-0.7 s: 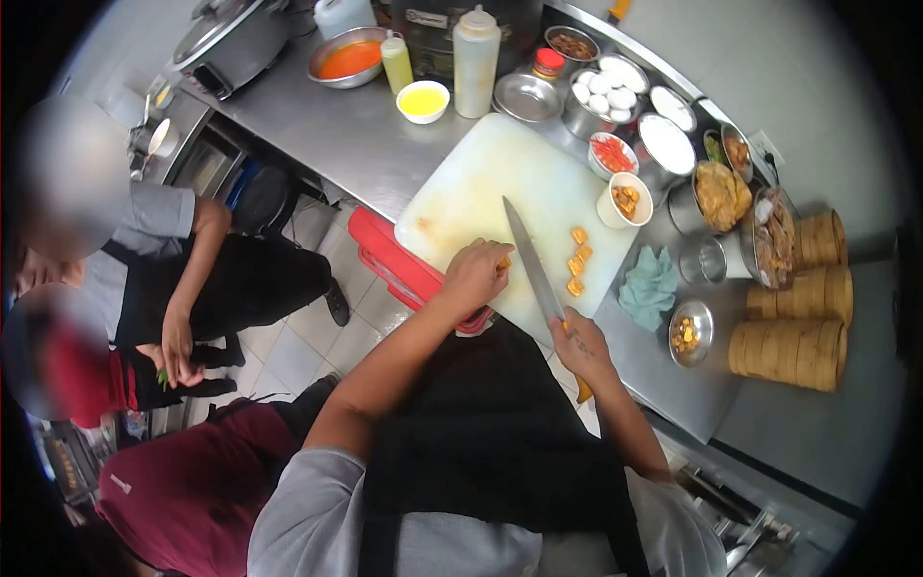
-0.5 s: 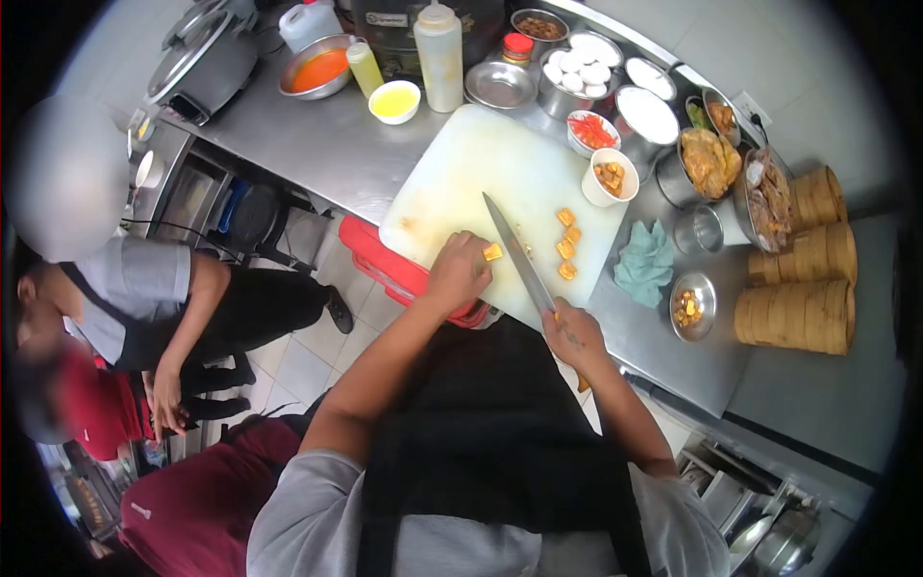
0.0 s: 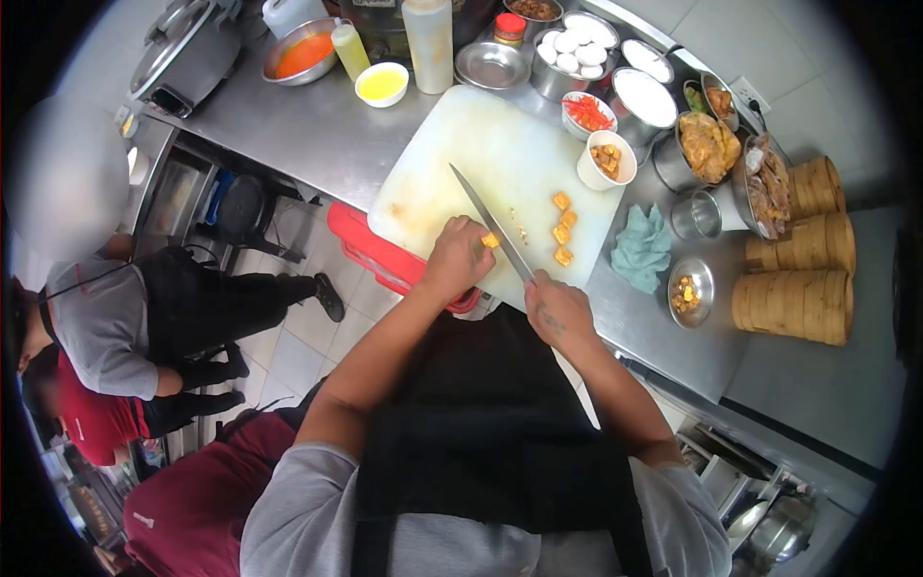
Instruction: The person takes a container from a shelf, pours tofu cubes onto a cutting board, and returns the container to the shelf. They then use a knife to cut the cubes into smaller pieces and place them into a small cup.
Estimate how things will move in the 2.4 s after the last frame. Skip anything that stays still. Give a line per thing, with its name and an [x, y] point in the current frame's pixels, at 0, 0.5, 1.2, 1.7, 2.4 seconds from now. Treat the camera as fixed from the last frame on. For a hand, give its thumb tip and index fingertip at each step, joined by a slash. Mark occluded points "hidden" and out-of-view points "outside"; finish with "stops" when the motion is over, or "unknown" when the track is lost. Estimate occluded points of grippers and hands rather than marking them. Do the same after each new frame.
large kitchen knife: [508, 247] [505, 250] [488, 228] [498, 238] [547, 258]
right hand: [531, 284]/[539, 289] [527, 283]/[536, 290] [512, 267]/[517, 267] [517, 268]/[527, 269] [565, 296]/[573, 303]

